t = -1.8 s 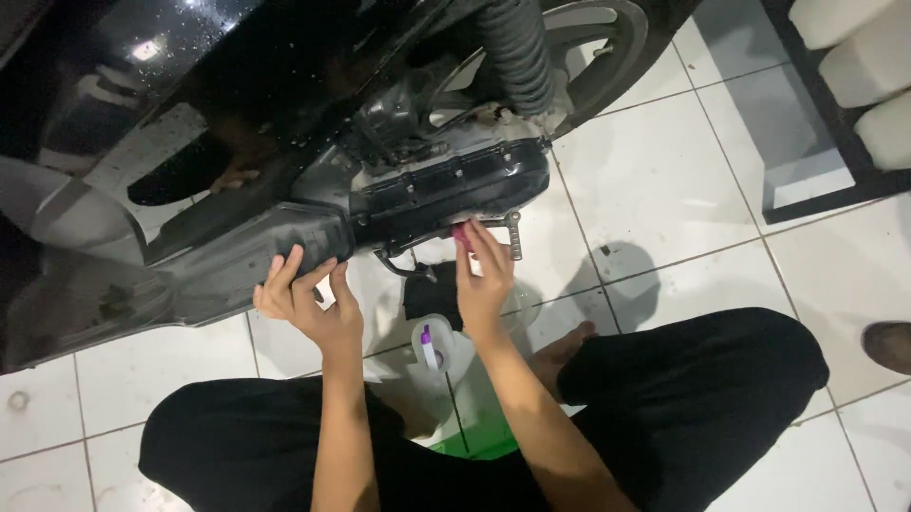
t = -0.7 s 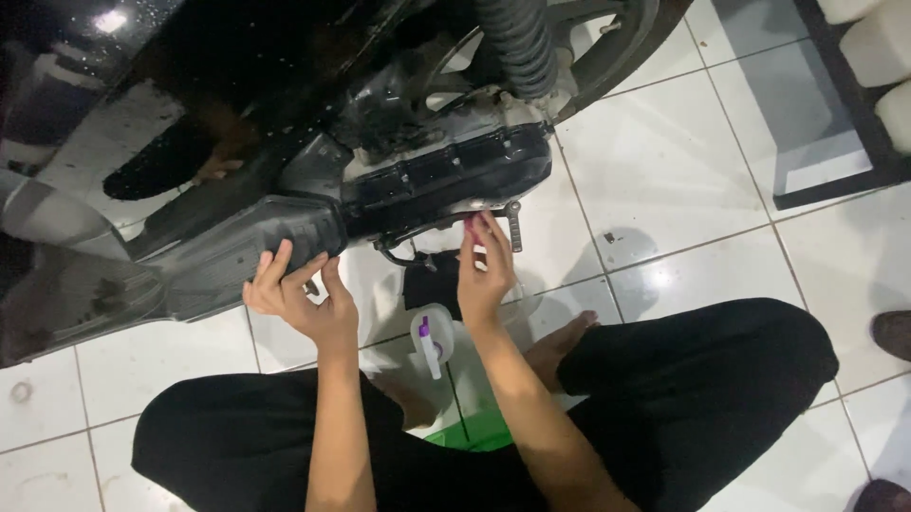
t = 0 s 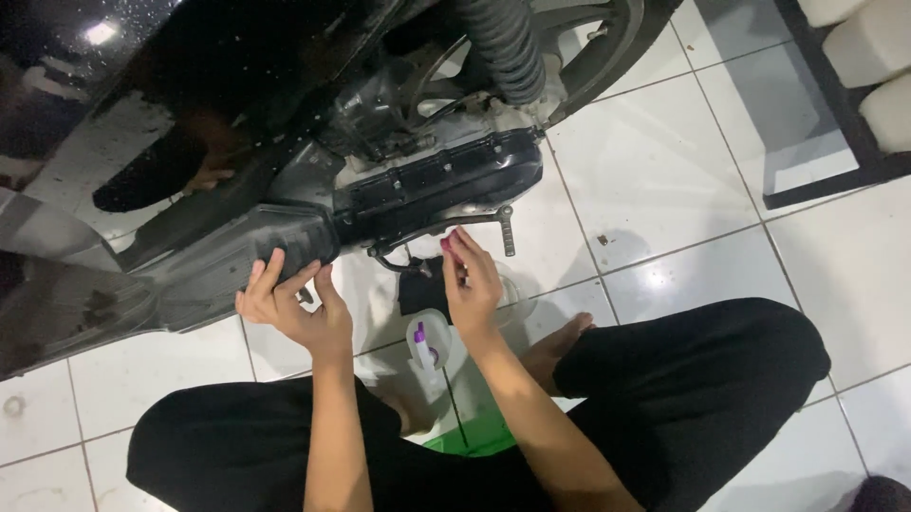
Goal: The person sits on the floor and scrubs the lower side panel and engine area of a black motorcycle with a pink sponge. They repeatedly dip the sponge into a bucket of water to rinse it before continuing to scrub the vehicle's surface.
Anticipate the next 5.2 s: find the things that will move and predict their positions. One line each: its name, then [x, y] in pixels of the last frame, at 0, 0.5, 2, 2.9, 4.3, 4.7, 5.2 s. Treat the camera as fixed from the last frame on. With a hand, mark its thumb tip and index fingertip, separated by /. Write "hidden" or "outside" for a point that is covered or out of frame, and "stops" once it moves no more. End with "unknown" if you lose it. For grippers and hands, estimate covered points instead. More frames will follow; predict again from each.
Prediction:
pink sponge: [450, 249] [499, 255] [529, 206] [539, 210] [480, 244] [452, 260] [443, 232]
right hand: [446, 252]/[451, 238] [489, 246]/[495, 236] [521, 201]/[526, 189] [529, 204]/[541, 194] [467, 228]/[471, 229] [443, 255]/[450, 248] [431, 229]/[434, 216]

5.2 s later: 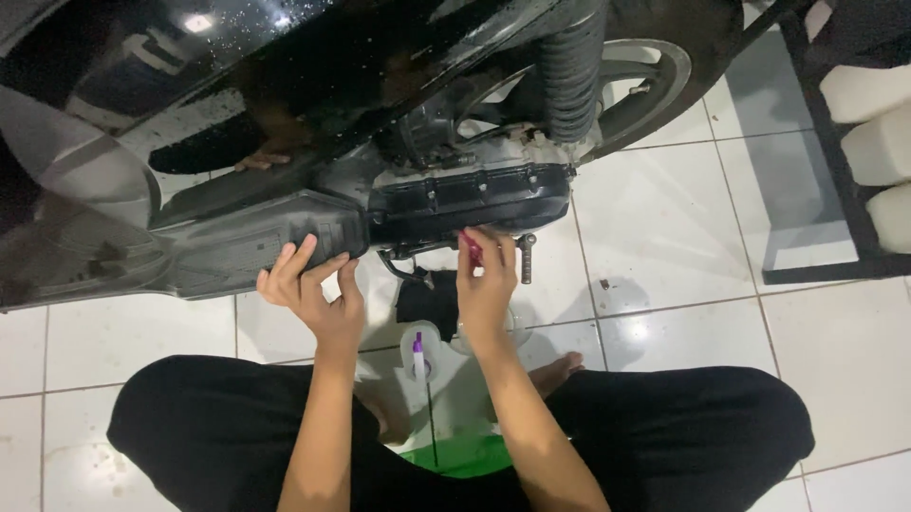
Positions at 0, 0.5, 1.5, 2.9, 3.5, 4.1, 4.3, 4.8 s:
pink sponge: [471, 247] [465, 222] [442, 208] [384, 215] [383, 218] [413, 229] [415, 220] [431, 228]
right hand: [459, 243]/[466, 231] [457, 220]/[462, 207] [435, 215]/[444, 195] [378, 219]/[382, 203] [382, 226]/[385, 210] [404, 237]/[410, 220] [409, 225]/[415, 210] [424, 233]/[431, 222]

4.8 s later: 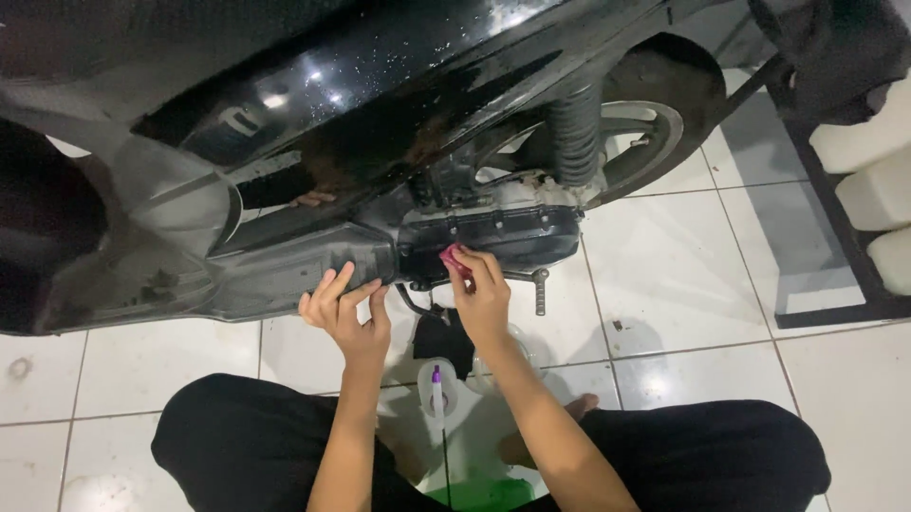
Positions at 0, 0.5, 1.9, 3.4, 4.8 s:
pink sponge: [453, 259] [472, 257] [495, 247] [540, 236] [553, 245]
right hand: [446, 263]/[453, 253] [466, 262]/[472, 259] [488, 249]/[494, 246] [526, 235]/[533, 225] [540, 244]/[548, 234]

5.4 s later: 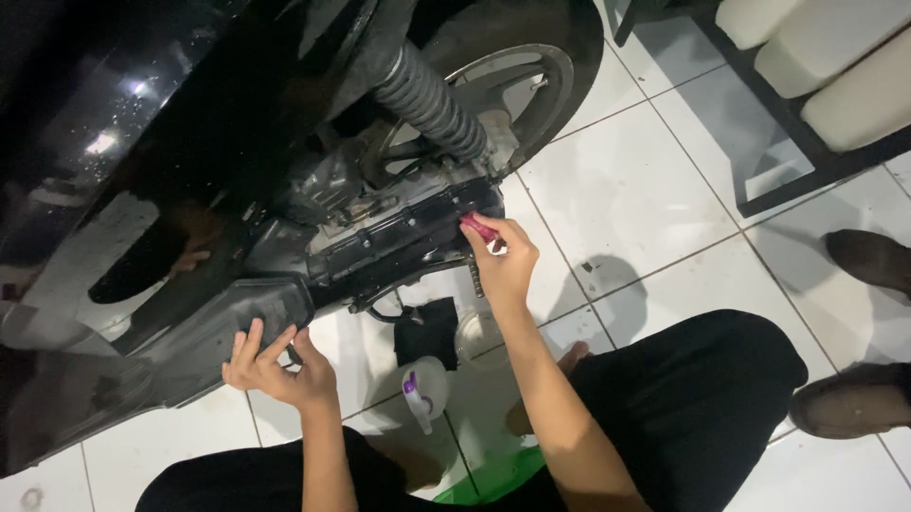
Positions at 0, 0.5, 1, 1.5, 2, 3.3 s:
pink sponge: [478, 228] [497, 261] [486, 313] [486, 334] stops
right hand: [461, 229]/[472, 215] [494, 259]/[497, 256] [482, 309]/[485, 311] [473, 334]/[483, 341] [477, 328]/[476, 329] [481, 323]/[477, 324]

